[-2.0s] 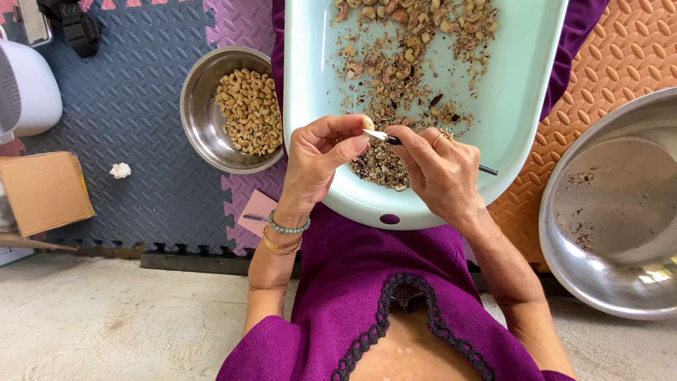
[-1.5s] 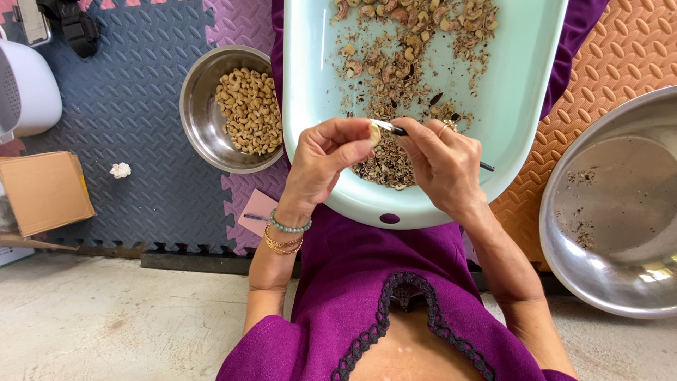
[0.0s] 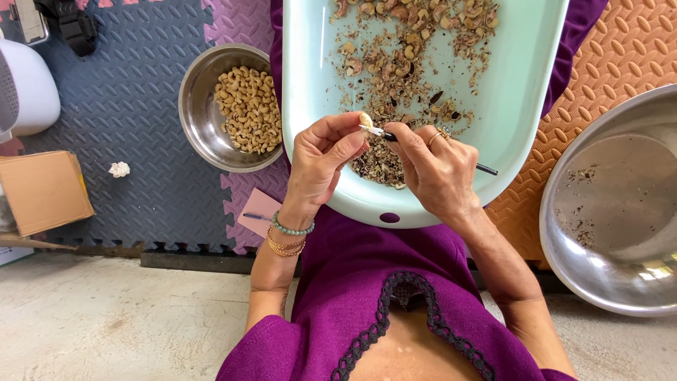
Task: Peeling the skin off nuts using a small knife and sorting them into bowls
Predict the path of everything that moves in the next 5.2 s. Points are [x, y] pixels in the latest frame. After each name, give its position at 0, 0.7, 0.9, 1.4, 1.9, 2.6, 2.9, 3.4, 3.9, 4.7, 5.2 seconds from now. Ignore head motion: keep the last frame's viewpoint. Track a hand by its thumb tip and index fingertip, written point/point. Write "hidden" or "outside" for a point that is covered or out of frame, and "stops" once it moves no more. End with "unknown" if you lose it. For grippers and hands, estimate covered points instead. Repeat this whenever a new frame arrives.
small black-handled knife: [390, 137] [392, 139] [391, 139] [404, 126] [415, 130] [395, 137] [402, 127] [414, 148] [406, 157] [398, 153] [395, 145]
cashew nut: [365, 121] [363, 120] [362, 120] [372, 130] [380, 135] [370, 123] [380, 134] [379, 138] [379, 141] [375, 139] [371, 134]
left hand: [361, 136]/[359, 115] [358, 133]/[355, 105] [358, 133]/[353, 109] [366, 142]/[366, 115] [375, 148]/[376, 121] [365, 138]/[363, 117] [375, 150]/[374, 129] [374, 144]/[375, 125] [376, 157]/[378, 124] [376, 157]/[376, 126] [376, 155]/[370, 126]
right hand: [399, 138]/[389, 123] [396, 142]/[389, 128] [395, 143]/[388, 128] [412, 127]/[398, 119] [391, 132]/[387, 119] [402, 139]/[393, 123] [403, 131]/[392, 121] [385, 154]/[388, 145] [382, 158]/[384, 148] [404, 156]/[395, 148] [401, 149]/[395, 133]

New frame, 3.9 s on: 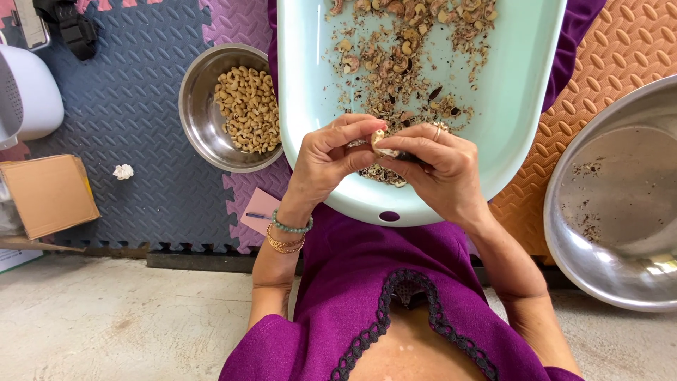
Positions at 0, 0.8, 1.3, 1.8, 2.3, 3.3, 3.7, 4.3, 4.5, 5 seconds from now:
small black-handled knife: [405, 156] [396, 151] [394, 143] [402, 130] [393, 146] [398, 130] [391, 140] [391, 139] [399, 135] [395, 133]
cashew nut: [378, 140] [373, 137] [370, 133] [369, 136] [364, 131] [362, 135] [368, 129] stops
left hand: [375, 155]/[377, 122] [375, 155]/[374, 125] [375, 154]/[369, 125] [373, 154]/[368, 125] [358, 146]/[359, 115] [361, 148]/[362, 122] [360, 141]/[364, 114] stops
right hand: [381, 157]/[382, 147] [402, 155]/[394, 146] [401, 147]/[394, 131] [414, 128]/[402, 113] [398, 149]/[390, 139] [406, 131]/[399, 120] [395, 142]/[389, 133] [397, 140]/[390, 130] stops

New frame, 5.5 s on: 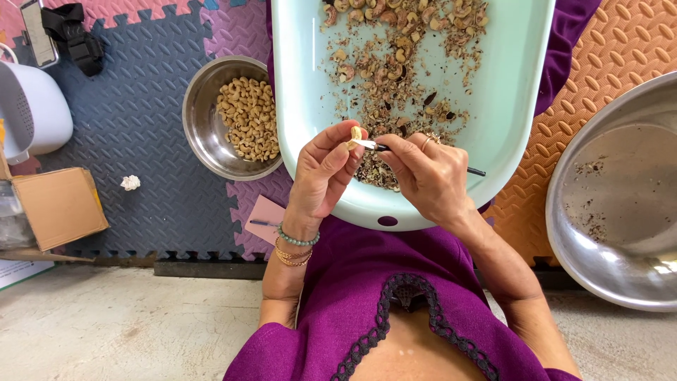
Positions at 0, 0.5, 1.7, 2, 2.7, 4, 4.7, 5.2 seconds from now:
small black-handled knife: [383, 148] [470, 84] [440, 99] [406, 119] [400, 130] [399, 136] [395, 134] [393, 136]
cashew nut: [355, 135] [248, 136] hidden hidden hidden hidden hidden hidden
cashew nut: hidden hidden [401, 75] [389, 105] [378, 115] [369, 130] [368, 127] [367, 122]
left hand: [346, 149]/[353, 123] [253, 145]/[239, 125] [398, 82]/[409, 64] [379, 109]/[392, 92] [377, 128]/[384, 107] [366, 138]/[375, 119] [366, 136]/[376, 119] [367, 133]/[373, 114]
right hand: [386, 150]/[381, 137] [470, 91]/[449, 83] [445, 105]/[436, 94] [407, 122]/[398, 115] [406, 131]/[396, 124] [406, 140]/[395, 130] [404, 136]/[391, 130] [397, 139]/[388, 124]

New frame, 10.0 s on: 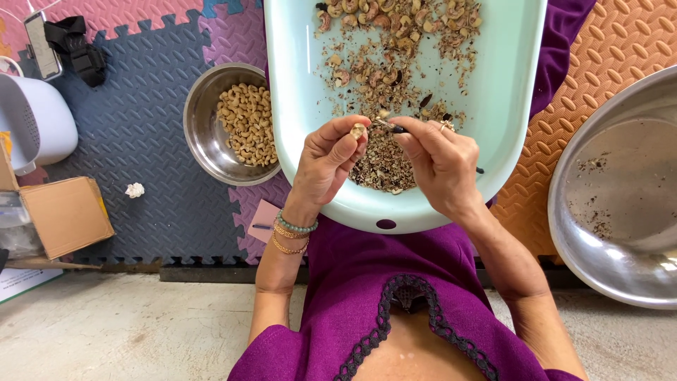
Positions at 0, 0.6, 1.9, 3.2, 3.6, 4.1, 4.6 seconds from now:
small black-handled knife: [399, 129] [388, 135] stops
left hand: [352, 139]/[364, 118] [358, 139]/[361, 116] [349, 123]/[353, 112] [351, 131]/[358, 115] stops
right hand: [405, 135]/[393, 119] [393, 138]/[385, 128] stops

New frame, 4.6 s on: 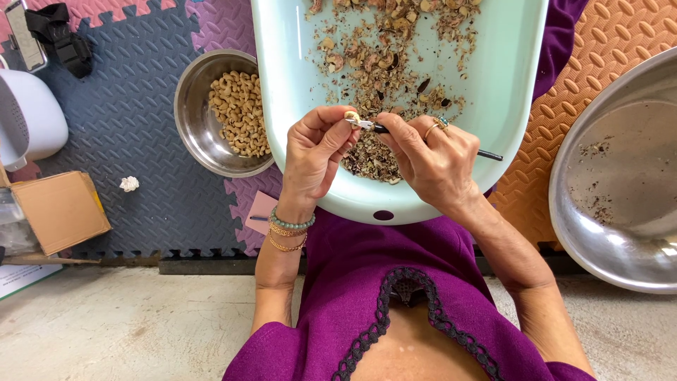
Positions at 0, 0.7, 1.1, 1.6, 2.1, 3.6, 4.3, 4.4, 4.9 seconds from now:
left hand: [345, 123]/[347, 109] [351, 124]/[347, 113] [350, 123]/[347, 114] [347, 127]/[346, 118] [344, 130]/[343, 120] [353, 138]/[346, 121] [342, 133]/[350, 117] stops
right hand: [390, 130]/[383, 115] [390, 132]/[383, 117] [393, 131]/[386, 117] [392, 131]/[385, 118] [391, 133]/[382, 121] [386, 132]/[381, 123] [386, 138]/[376, 132] [383, 140]/[375, 128] [385, 140]/[378, 126]

